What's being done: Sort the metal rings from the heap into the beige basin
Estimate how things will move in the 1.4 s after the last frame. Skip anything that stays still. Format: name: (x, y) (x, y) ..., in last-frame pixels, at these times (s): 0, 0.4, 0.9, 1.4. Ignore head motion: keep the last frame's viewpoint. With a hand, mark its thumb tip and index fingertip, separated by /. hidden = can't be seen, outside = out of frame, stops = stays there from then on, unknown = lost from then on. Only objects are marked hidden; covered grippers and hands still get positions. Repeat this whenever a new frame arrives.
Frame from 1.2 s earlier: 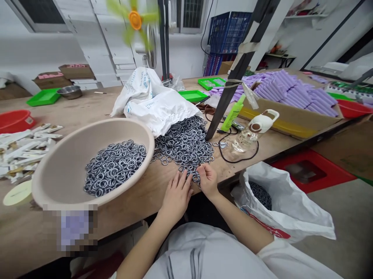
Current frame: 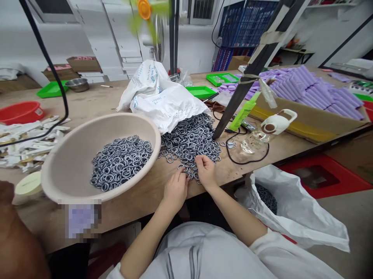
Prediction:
left hand: (187, 178)/(187, 178) (176, 174)/(178, 174) (176, 174)/(179, 180) (178, 169)/(181, 177)
right hand: (196, 156)/(196, 164) (179, 177)/(180, 174) (175, 180)/(184, 182) (175, 177)/(175, 171)

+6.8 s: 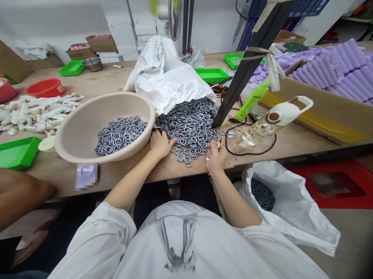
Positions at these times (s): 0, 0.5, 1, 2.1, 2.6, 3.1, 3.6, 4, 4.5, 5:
small white-handled trimming knife: (219, 144) (218, 143) (214, 146) (168, 161) (164, 166) (165, 163) (168, 148) (161, 162) (161, 168) (164, 148)
handful of grey metal rings: hidden hidden hidden (163, 161) (159, 162) (158, 168) (149, 166) (156, 163) (155, 167) (149, 168)
left hand: (175, 138)/(163, 133) (163, 147)/(164, 138) (156, 153)/(160, 151) (161, 157)/(165, 169) (157, 154)/(158, 169) (158, 162)/(160, 175) (146, 158)/(155, 160) (156, 161)/(160, 170) (155, 162)/(156, 173) (151, 163)/(156, 162)
right hand: (213, 140)/(211, 147) (211, 139)/(210, 147) (206, 142)/(205, 149) (159, 163)/(161, 161) (159, 170)/(165, 174) (159, 162)/(164, 163) (161, 151)/(164, 153) (155, 163)/(159, 162) (157, 168)/(165, 174) (163, 151)/(165, 151)

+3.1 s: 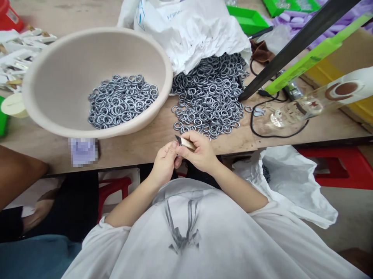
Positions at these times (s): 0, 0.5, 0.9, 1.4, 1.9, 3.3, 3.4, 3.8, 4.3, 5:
small white-handled trimming knife: (186, 143) (185, 122) (182, 141) (180, 148) (177, 122) (190, 126) (190, 127) (194, 124) (193, 135) (191, 142)
handful of grey metal rings: (177, 147) (163, 144) (175, 142) (174, 146) (163, 147) (183, 158) (174, 150) (164, 143) (181, 141) (176, 145)
left hand: (178, 141)/(178, 156) (161, 134)/(169, 137) (177, 139)/(177, 150) (177, 141)/(174, 153) (167, 141)/(170, 139) (182, 145)/(177, 161) (178, 144)/(174, 158) (169, 134)/(170, 141) (182, 138)/(182, 144) (179, 135)/(177, 149)
right hand: (179, 140)/(182, 142) (176, 126)/(179, 129) (175, 142)/(176, 140) (177, 148)/(183, 154) (177, 126)/(177, 127) (186, 130)/(191, 140) (184, 130)/(188, 131) (183, 126)/(189, 128) (186, 134)/(187, 142) (185, 145)/(188, 150)

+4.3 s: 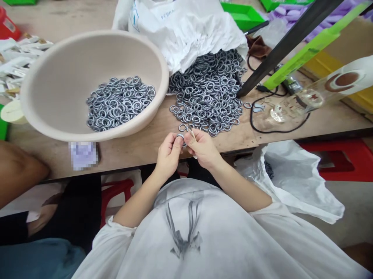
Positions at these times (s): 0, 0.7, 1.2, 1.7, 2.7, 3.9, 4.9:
small white-handled trimming knife: (192, 134) (189, 141) (186, 133) (185, 151) (181, 128) (195, 147) (184, 117)
handful of grey metal rings: (180, 140) (175, 145) (181, 150) (178, 149) (164, 151) (178, 149) (115, 88)
left hand: (181, 137)/(181, 144) (177, 135)/(176, 149) (181, 138)/(178, 153) (179, 140)/(177, 153) (170, 143)/(162, 149) (182, 147)/(177, 154) (124, 92)/(130, 84)
right hand: (184, 134)/(187, 141) (184, 144)/(187, 149) (185, 136)/(191, 148) (181, 155)/(194, 161) (181, 129)/(183, 129) (187, 152)/(191, 153) (178, 121)/(180, 114)

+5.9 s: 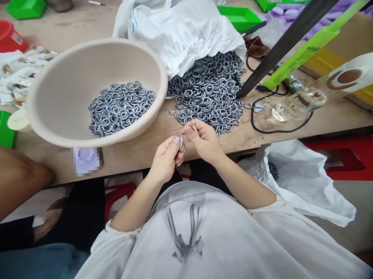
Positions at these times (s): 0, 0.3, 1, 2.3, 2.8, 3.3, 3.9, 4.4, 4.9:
small white-handled trimming knife: (194, 128) (183, 146) (181, 139) (181, 145) (174, 112) (186, 130) (184, 146) (177, 144) (180, 113)
handful of grey metal rings: (180, 143) (177, 142) (174, 146) (174, 142) (175, 149) (168, 152) (175, 147) (170, 145) (166, 150)
grey metal ring: (173, 112) (173, 112) (173, 112) (173, 112) (173, 127) (174, 142) hidden hidden hidden
left hand: (183, 137)/(180, 151) (182, 135)/(177, 149) (178, 145)/(176, 157) (177, 136)/(173, 148) (176, 145)/(180, 149) (168, 136)/(176, 146) (177, 140)/(174, 154) (174, 142)/(170, 154) (168, 142)/(171, 140)
right hand: (185, 131)/(185, 137) (179, 151)/(190, 155) (173, 140)/(177, 139) (172, 151)/(187, 154) (171, 117)/(175, 113) (174, 130)/(175, 138) (176, 148)/(190, 153) (171, 142)/(186, 150) (176, 116)/(180, 119)

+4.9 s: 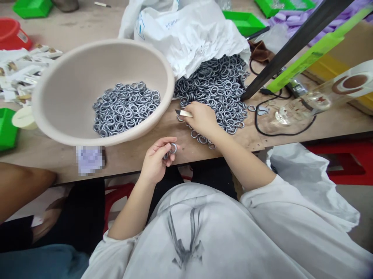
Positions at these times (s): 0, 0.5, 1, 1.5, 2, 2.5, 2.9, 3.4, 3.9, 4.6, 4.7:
small white-handled trimming knife: (184, 113) (192, 129) (184, 147) (179, 119) (191, 136) (186, 139) (182, 145) (183, 148) (185, 121) (193, 128) (191, 132)
handful of grey metal rings: (171, 150) (182, 145) (179, 144) (176, 155) (178, 145) (178, 153) (177, 145) (180, 146) (173, 153) (174, 142) (176, 143)
grey metal ring: hidden (182, 118) (182, 118) (183, 130) (185, 143) hidden hidden hidden hidden hidden hidden
left hand: (173, 142)/(175, 141) (184, 138)/(181, 151) (181, 136)/(176, 150) (178, 147)/(180, 153) (186, 143)/(183, 149) (184, 137)/(179, 153) (179, 134)/(176, 153) (181, 136)/(177, 154) (176, 145)/(179, 147) (182, 134)/(182, 136) (184, 136)/(184, 138)
right hand: (181, 117)/(184, 120) (183, 137)/(188, 138) (178, 151)/(191, 157) (179, 122)/(183, 119) (184, 139)/(191, 146) (180, 140)/(181, 140) (180, 148)/(186, 153) (179, 150)/(185, 156) (185, 124)/(189, 120) (183, 130)/(178, 131) (183, 137)/(177, 135)

